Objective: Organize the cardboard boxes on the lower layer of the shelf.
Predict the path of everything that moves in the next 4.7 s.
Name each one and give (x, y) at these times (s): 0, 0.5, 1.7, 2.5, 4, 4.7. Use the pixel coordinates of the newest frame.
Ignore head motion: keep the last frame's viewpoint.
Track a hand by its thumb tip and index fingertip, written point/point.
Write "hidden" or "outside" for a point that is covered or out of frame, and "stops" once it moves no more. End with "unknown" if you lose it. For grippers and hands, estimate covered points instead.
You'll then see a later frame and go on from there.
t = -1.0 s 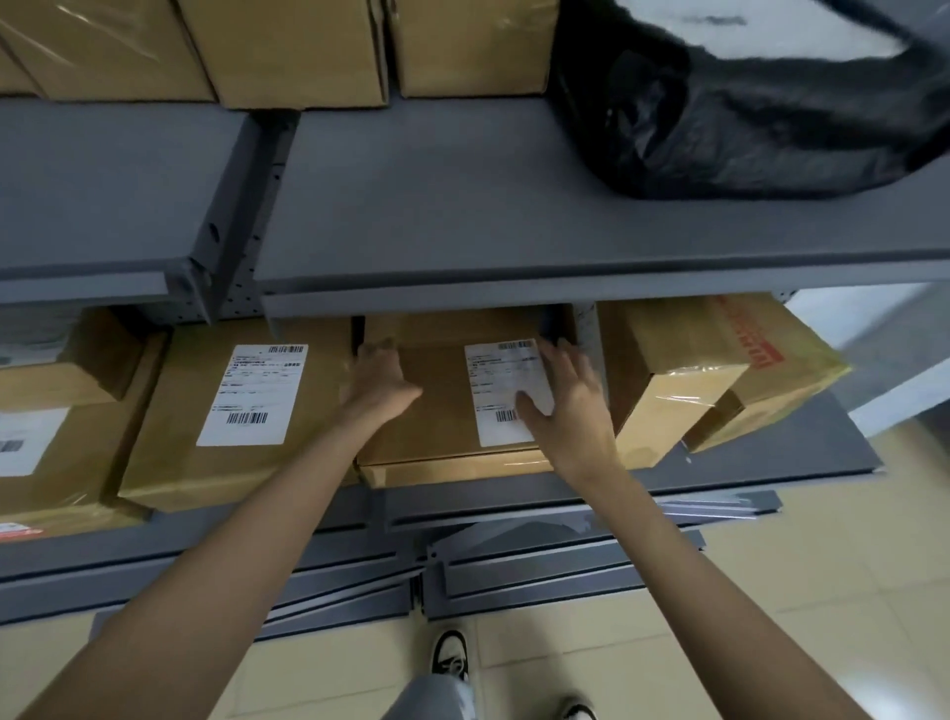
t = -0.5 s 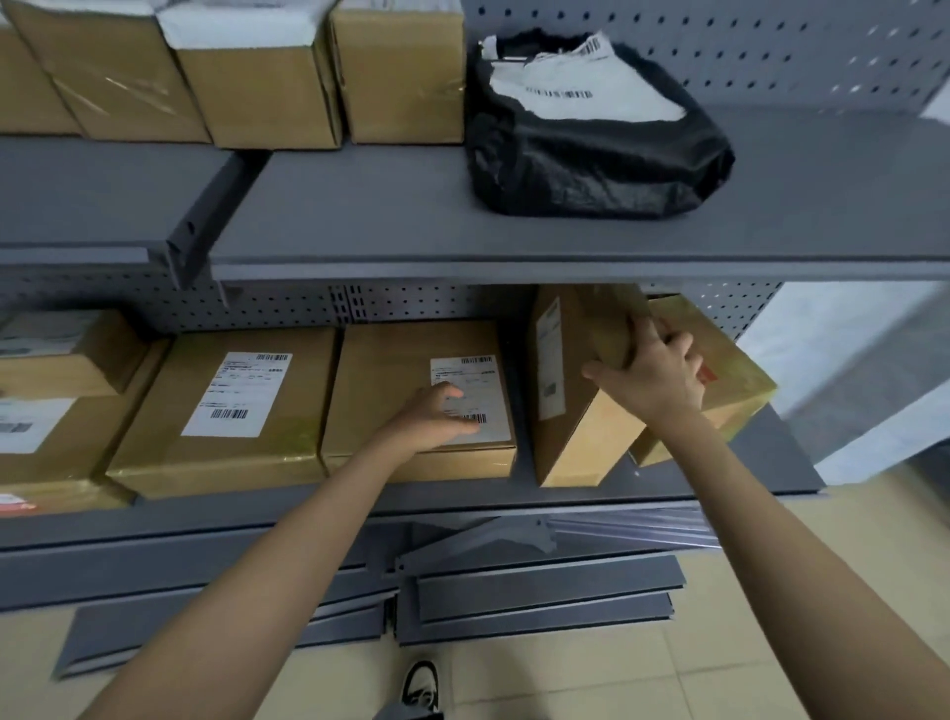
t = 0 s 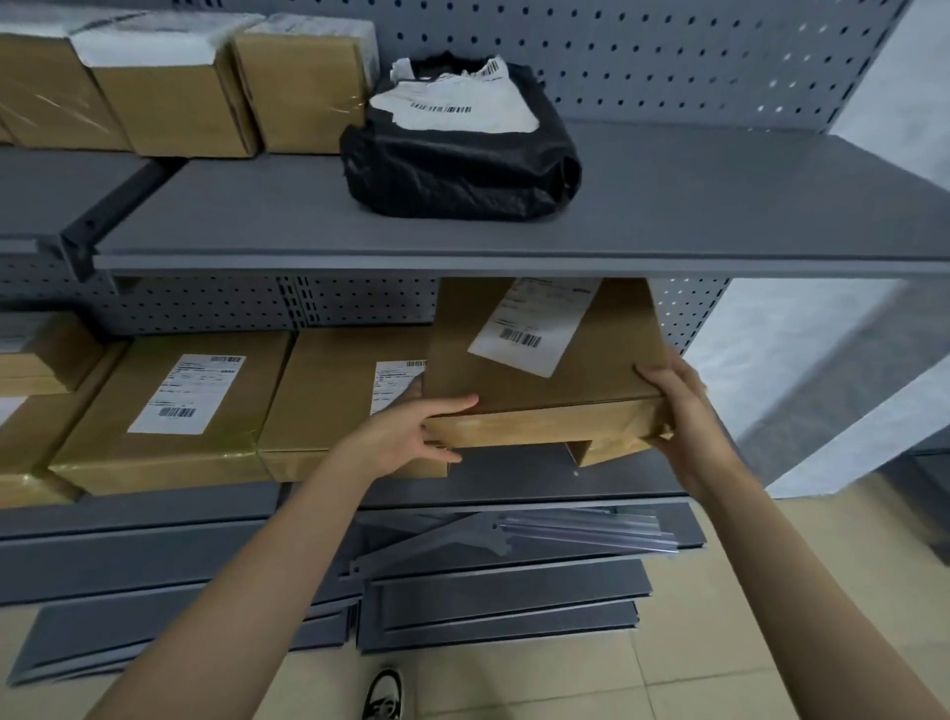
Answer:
flat cardboard box with slanted label: (543, 356) (401, 362) (354, 379) stops
cardboard box with red MAKEUP print: (612, 450) (612, 450) (615, 366) (643, 365) (617, 378) (601, 374)
left hand: (482, 407)/(448, 372) (340, 409)/(294, 369) (612, 434)/(565, 389) (579, 379)/(583, 354) (624, 535)/(604, 421) (641, 522)/(638, 429)
right hand: (634, 369)/(648, 344) (461, 405)/(486, 368) (622, 385)/(657, 364) (652, 394)/(673, 384) (640, 353)/(680, 335) (593, 427)/(666, 335)

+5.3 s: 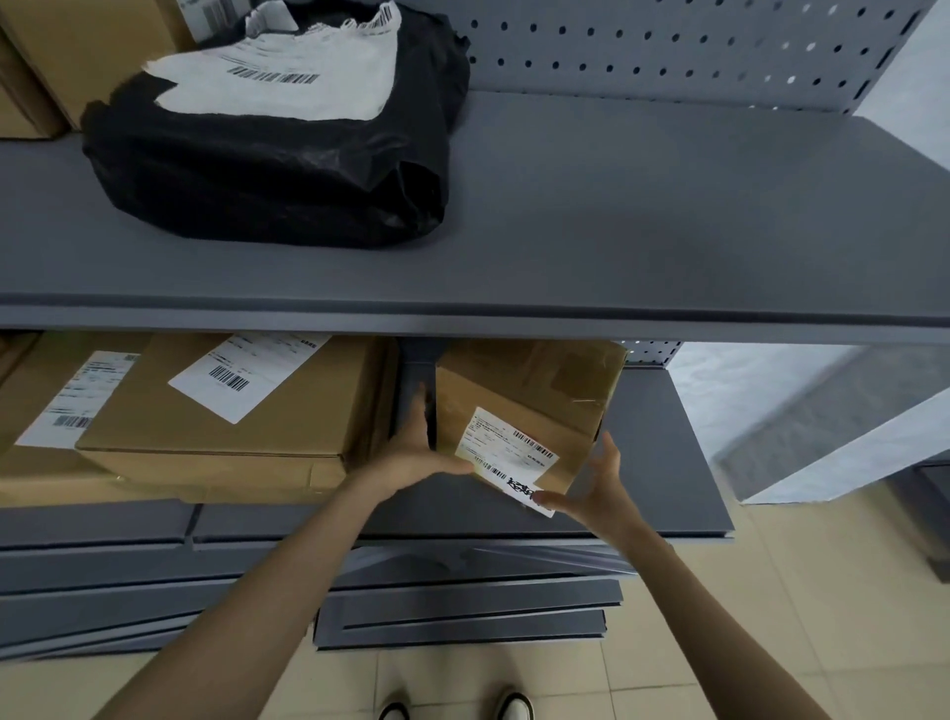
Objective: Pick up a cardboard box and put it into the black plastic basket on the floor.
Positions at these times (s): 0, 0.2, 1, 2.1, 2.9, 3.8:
cardboard box with red MAKEUP print: (522, 419) (529, 422) (657, 648) hidden hidden hidden
left hand: (476, 471)/(431, 385) (483, 466)/(457, 401) (543, 693)/(581, 542) unknown
right hand: (527, 504)/(588, 428) (529, 502)/(576, 438) outside unknown

